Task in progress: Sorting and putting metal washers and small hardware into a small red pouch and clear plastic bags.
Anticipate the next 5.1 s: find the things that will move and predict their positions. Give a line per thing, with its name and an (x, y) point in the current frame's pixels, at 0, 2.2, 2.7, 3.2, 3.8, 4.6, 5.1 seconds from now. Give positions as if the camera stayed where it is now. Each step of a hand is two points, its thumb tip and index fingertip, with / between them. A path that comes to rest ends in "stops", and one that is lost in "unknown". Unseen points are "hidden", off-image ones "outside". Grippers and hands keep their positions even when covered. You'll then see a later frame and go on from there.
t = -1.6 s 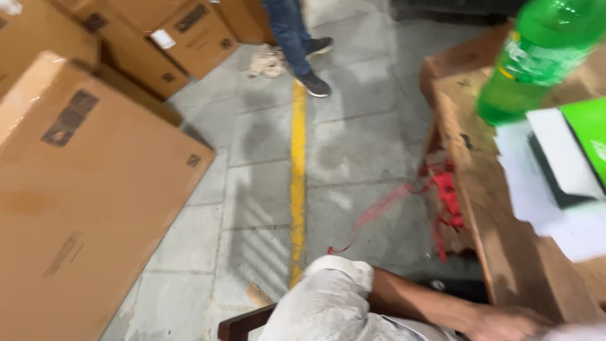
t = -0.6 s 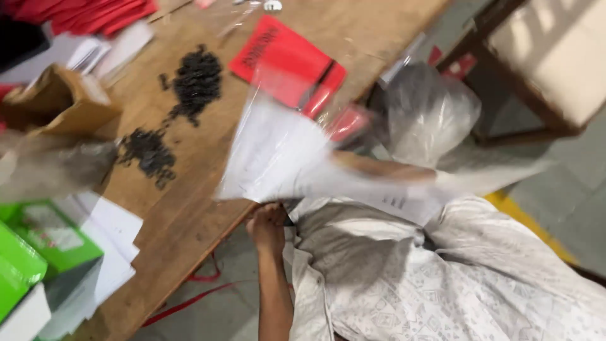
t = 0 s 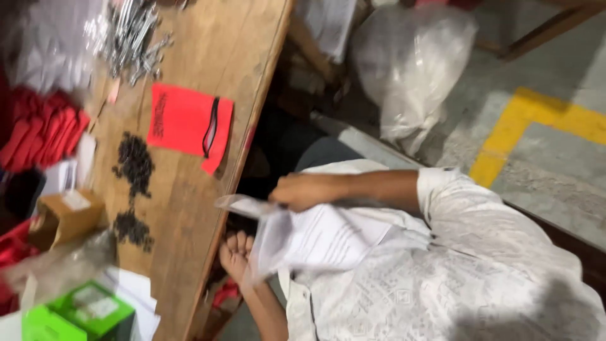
printed sheet in clear plastic sleeve: (317, 239) (303, 198) (259, 192) (276, 163) (255, 178) (267, 164) (245, 188)
wooden drawer: hidden (265, 206) (270, 200) (263, 190) stops
handful of dark metal washers: hidden (245, 308) (260, 314) (256, 310) (258, 308) (254, 304) (253, 307)
left hand: (223, 243)/(228, 249) (231, 314)/(249, 303) (247, 318)/(270, 309) (244, 314)/(267, 306) (248, 313)/(268, 304) (244, 309)/(261, 301) (241, 310)/(260, 301)
right hand: (291, 206)/(277, 207) (278, 172)/(242, 175) (246, 232)/(215, 226) (251, 199)/(236, 196) (263, 226)/(235, 218) (266, 195)/(244, 180) (286, 246)/(243, 228)

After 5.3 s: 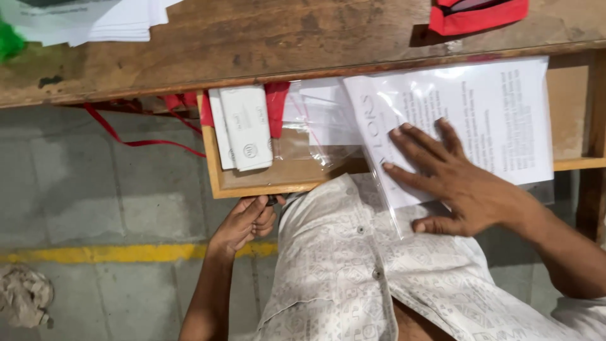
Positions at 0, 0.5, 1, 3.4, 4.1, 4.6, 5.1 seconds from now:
printed sheet in clear plastic sleeve: (450, 133) (379, 122) (387, 100) (419, 91) hidden hidden hidden
wooden drawer: (402, 128) (402, 128) (402, 128) (370, 115) hidden hidden hidden
handful of dark metal washers: (272, 200) (261, 216) (255, 208) (297, 172) (326, 138) (358, 102) (349, 95)
left hand: (261, 195)/(281, 204) (247, 216)/(272, 218) (242, 203)/(266, 206) (298, 170)/(298, 175) (316, 133)/(336, 145) (322, 83)/(365, 54) (316, 84)/(352, 53)
right hand: (420, 226)/(386, 162) (370, 168)/(351, 134) (387, 140)/(372, 117) (469, 118)/(476, 99) (482, 98)/(563, 70) (424, 97)/(415, 72) (380, 91)/(385, 84)

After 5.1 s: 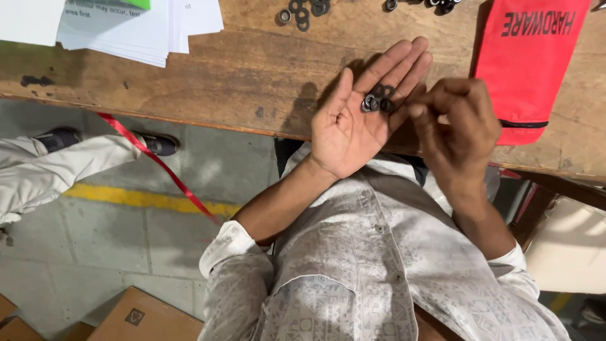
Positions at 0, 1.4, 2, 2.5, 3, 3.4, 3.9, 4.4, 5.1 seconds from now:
handful of dark metal washers: (378, 99) (376, 90) (381, 90) (376, 95) (377, 94) (384, 87) (393, 81) (376, 90) (387, 95)
left hand: (345, 68)/(404, 49) (337, 66)/(393, 50) (338, 71)/(394, 53) (334, 69)/(397, 52) (332, 67)/(396, 50) (333, 70)/(398, 43) (330, 69)/(398, 49) (329, 66)/(394, 37) (338, 68)/(402, 48)
right hand: (410, 107)/(421, 102) (417, 70)/(418, 60) (419, 62)/(424, 47) (387, 104)/(382, 81) (390, 104)/(396, 93) (370, 136)/(375, 119) (372, 110)/(379, 95) (362, 156)/(378, 131) (352, 134)/(375, 97)

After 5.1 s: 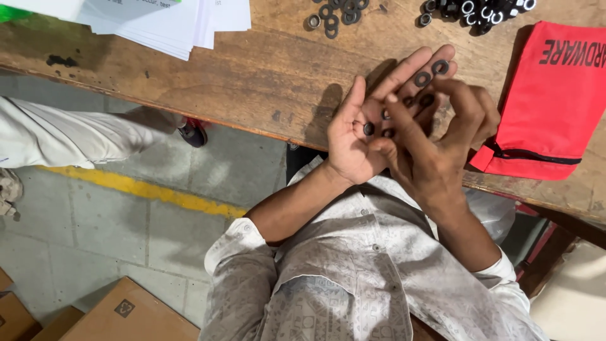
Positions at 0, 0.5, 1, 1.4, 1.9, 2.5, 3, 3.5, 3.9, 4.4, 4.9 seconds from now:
handful of dark metal washers: (402, 102) (394, 101) (400, 102) (404, 106) hidden hidden (561, 103) outside (574, 182) hidden hidden
red HARDWARE zip pouch: (554, 100) (554, 100) (554, 100) (554, 100) (554, 100) (554, 100) (554, 100) (605, 56) outside outside outside
left hand: (354, 73)/(421, 55) (346, 72)/(416, 47) (349, 70)/(422, 49) (360, 71)/(428, 48) (392, 80)/(414, 52) (455, 91)/(458, 55) (527, 73)/(564, 30) (573, 137)/(602, 106) (590, 122)/(602, 109) outside outside
right hand: (364, 140)/(389, 104) (380, 159)/(401, 119) (396, 119)/(422, 84) (436, 111)/(472, 74) (415, 51)/(391, 46) (426, 18)/(420, 23) outside/(587, 44) outside outside/(586, 139) outside outside

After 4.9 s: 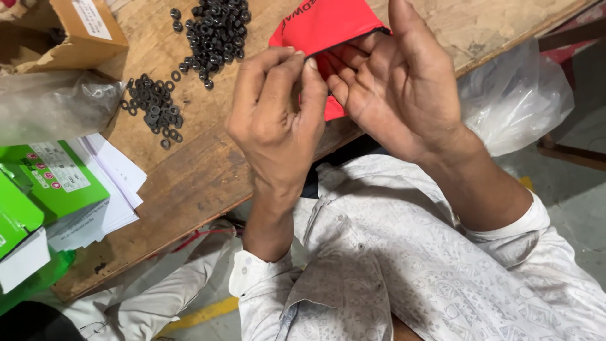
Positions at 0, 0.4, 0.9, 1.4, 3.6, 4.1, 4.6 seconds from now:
red HARDWARE zip pouch: (327, 36) (279, 50) (274, 77) stops
small clear bag with white leaflet: hidden hidden hidden hidden (219, 65) (224, 60) (233, 71)
left hand: (308, 63)/(301, 55) (301, 96)/(293, 87) (314, 118)/(307, 107) (313, 122)/(308, 113) (185, 71)/(188, 28) (217, 80)/(226, 54) (211, 77)/(246, 50)
right hand: outside/(318, 17) (344, 91)/(334, 80) unknown

